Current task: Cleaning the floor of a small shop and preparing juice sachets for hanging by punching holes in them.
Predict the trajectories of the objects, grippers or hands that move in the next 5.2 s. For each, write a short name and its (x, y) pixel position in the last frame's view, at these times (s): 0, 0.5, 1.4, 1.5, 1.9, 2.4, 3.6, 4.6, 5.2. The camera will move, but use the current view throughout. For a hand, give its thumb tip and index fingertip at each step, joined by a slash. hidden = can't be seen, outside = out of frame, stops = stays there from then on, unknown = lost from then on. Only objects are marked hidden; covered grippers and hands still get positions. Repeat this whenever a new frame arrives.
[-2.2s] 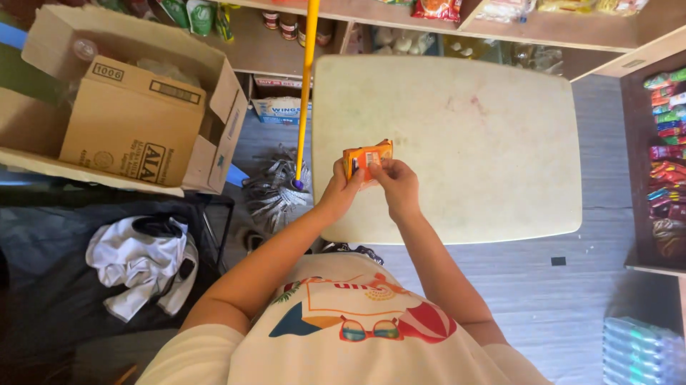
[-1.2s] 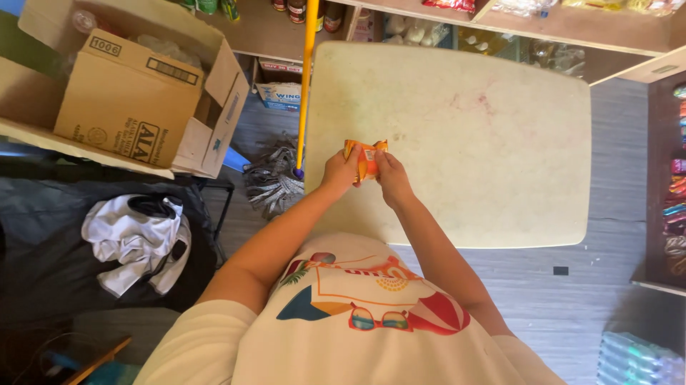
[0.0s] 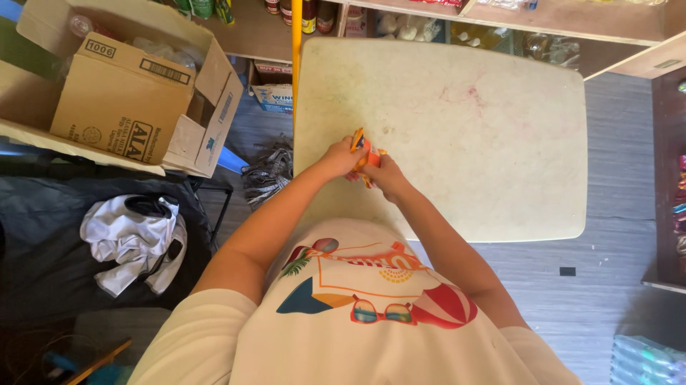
strip of orange Tang sachets: (364, 157) (366, 159) (362, 159) (359, 159) (356, 152) (358, 163) (356, 144) (365, 138) (377, 145)
orange and white paper band: (371, 158) (370, 166) (362, 163) (360, 162) (358, 157) (351, 160) (360, 153) (421, 174) (509, 152)
left hand: (364, 149)/(358, 147) (365, 150)/(356, 148) (362, 163)/(352, 153) (360, 163)/(349, 154) (360, 159)/(348, 145) (363, 161)/(351, 144) (368, 160)/(365, 165) (345, 137)/(359, 141) (367, 163)/(357, 154)
right hand: (360, 167)/(363, 166) (360, 174)/(362, 167) (367, 175)/(367, 168) (367, 176)/(368, 169) (362, 160)/(369, 140) (369, 156)/(363, 143) (369, 156)/(373, 150) (455, 149)/(453, 148) (482, 150)/(490, 148)

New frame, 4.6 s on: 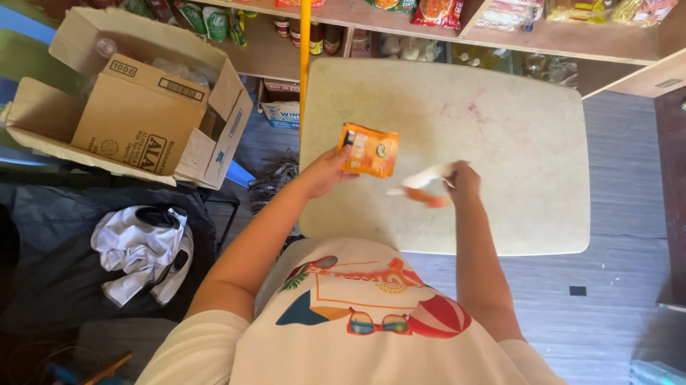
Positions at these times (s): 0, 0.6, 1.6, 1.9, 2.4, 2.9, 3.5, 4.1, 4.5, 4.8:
strip of orange Tang sachets: (370, 151) (381, 158) (397, 188) (380, 187) (383, 183) (425, 192) (444, 164) (433, 173) (434, 179) (438, 179)
orange and white paper band: (424, 186) (511, 163) (557, 165) stops
left hand: (351, 150)/(364, 154) (371, 175)/(362, 167) (352, 145)/(348, 153) (368, 157)/(377, 159) (385, 160)/(392, 149) (412, 180)/(398, 183) (364, 178)/(358, 152) (344, 182)/(338, 168) (352, 184)/(349, 183) (364, 177)/(358, 182)
right hand: (458, 162)/(456, 161) (485, 163)/(492, 161) (449, 200)/(438, 192) (419, 194)/(414, 179) (397, 171)/(401, 165) (472, 148)/(475, 164) (418, 179)/(419, 154) (363, 177)/(356, 162) (359, 188)/(358, 184) (369, 184)/(370, 183)

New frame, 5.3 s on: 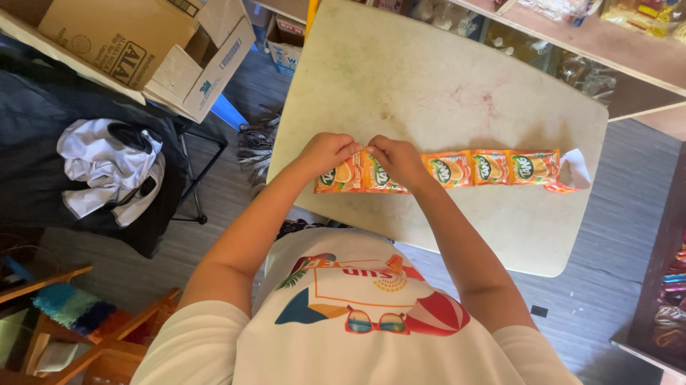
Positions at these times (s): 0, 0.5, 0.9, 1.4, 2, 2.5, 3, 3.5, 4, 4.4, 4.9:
strip of orange Tang sachets: (434, 170) (455, 172) (450, 177) (444, 176) (420, 178) (419, 179) (434, 178) (431, 182) (430, 184) (446, 180) (420, 177)
orange Tang sachet: hidden (334, 161) (329, 134) stops
orange Tang sachet: hidden hidden hidden hidden hidden hidden hidden hidden hidden (382, 186) (345, 166)
left hand: (359, 148)/(349, 154) (340, 132)/(332, 139) (375, 167)/(372, 162) (378, 166)/(376, 169) (364, 156)/(357, 158) (358, 153)/(354, 152) (356, 128)/(349, 116) (389, 161)/(381, 162) (391, 160)/(385, 161) (379, 159)/(367, 162) (365, 145)/(364, 135)
right hand: (368, 150)/(371, 150) (381, 140)/(379, 141) (388, 177)/(388, 168) (385, 170)/(388, 168) (382, 154)/(386, 161) (385, 151)/(387, 161) (394, 144)/(391, 141) (394, 170)/(397, 163) (402, 162)/(409, 165) (403, 155)/(406, 164) (404, 164)/(402, 152)

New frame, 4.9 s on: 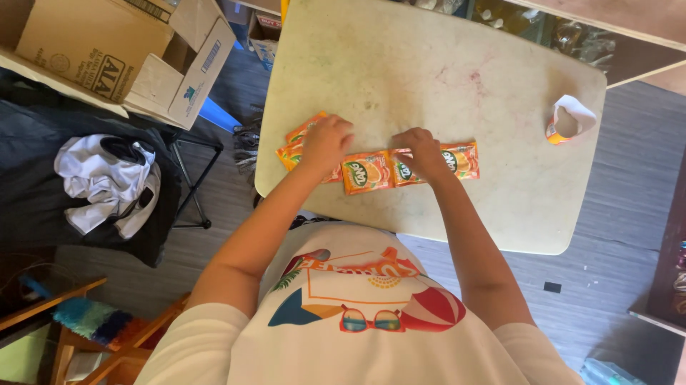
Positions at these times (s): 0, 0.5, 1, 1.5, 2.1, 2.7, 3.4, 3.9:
orange Tang sachet: hidden hidden (380, 173) (345, 164) (333, 154) (333, 154) (333, 154) hidden
orange Tang sachet: hidden hidden hidden hidden hidden (377, 178) (353, 141) (364, 146)
orange Tang sachet: hidden hidden hidden hidden hidden hidden (437, 155) (417, 146)
left hand: (351, 140)/(349, 129) (388, 155)/(382, 158) (388, 141)/(391, 149) (353, 136)/(347, 140) (397, 163)/(400, 152) (398, 148)/(395, 157) (348, 116)/(349, 115) (356, 124)/(348, 110)
right hand: (392, 155)/(390, 143) (401, 155)/(400, 151) (398, 146)/(400, 147) (412, 135)/(413, 138) (406, 168)/(410, 160) (411, 151)/(412, 151) (449, 125)/(449, 125) (426, 110)/(425, 112)

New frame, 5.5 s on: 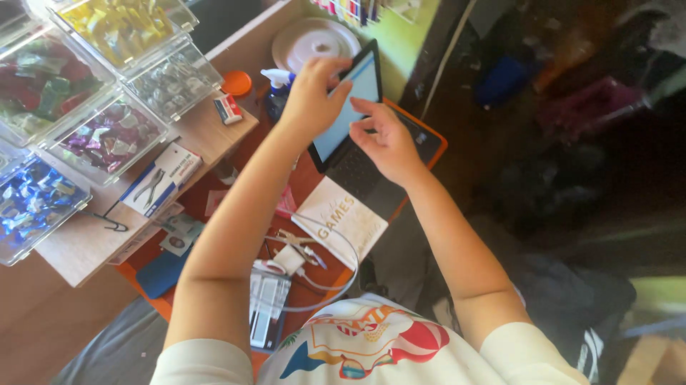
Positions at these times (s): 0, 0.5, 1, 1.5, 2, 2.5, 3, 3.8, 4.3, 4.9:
black metal display hook: hidden hidden hidden outside outside (326, 114) (344, 181) outside outside outside
silver hole punch pliers: (300, 245) (300, 245) (300, 245) (300, 245) (300, 245) (300, 245) (300, 245) (377, 288) outside outside
right hand: (352, 134)/(351, 104) (343, 61)/(330, 48) (339, 58)/(325, 57) (325, 48)/(312, 47) (335, 5)/(295, 15) (339, 130)/(335, 142) (376, 222)/(367, 228) (450, 359)/(438, 342) outside outside

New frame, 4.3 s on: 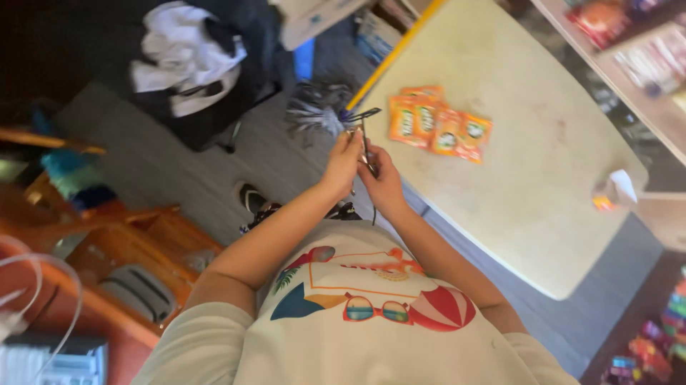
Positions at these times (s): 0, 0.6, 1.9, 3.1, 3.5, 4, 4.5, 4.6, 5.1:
orange Tang sachet: (472, 136) (472, 136) (469, 138) (496, 174) (492, 176) (491, 177) stops
black metal display hook: (366, 150) (558, 134) (676, 160) stops
silver hole punch pliers: (367, 158) (485, 165) (514, 154) (555, 122) (552, 124) (544, 127) (540, 130) stops
left hand: (359, 137)/(363, 135) (447, 145)/(451, 140) (475, 122)/(474, 120) (514, 147)/(501, 158) (510, 149)/(493, 160) (509, 150)/(496, 161) (507, 150)/(498, 161) stops
right hand: (359, 166)/(363, 147) (494, 168)/(501, 162) (519, 151)/(530, 140) (607, 83)/(572, 98) (605, 83)/(566, 100) (592, 88)/(559, 103) (586, 88)/(558, 103) stops

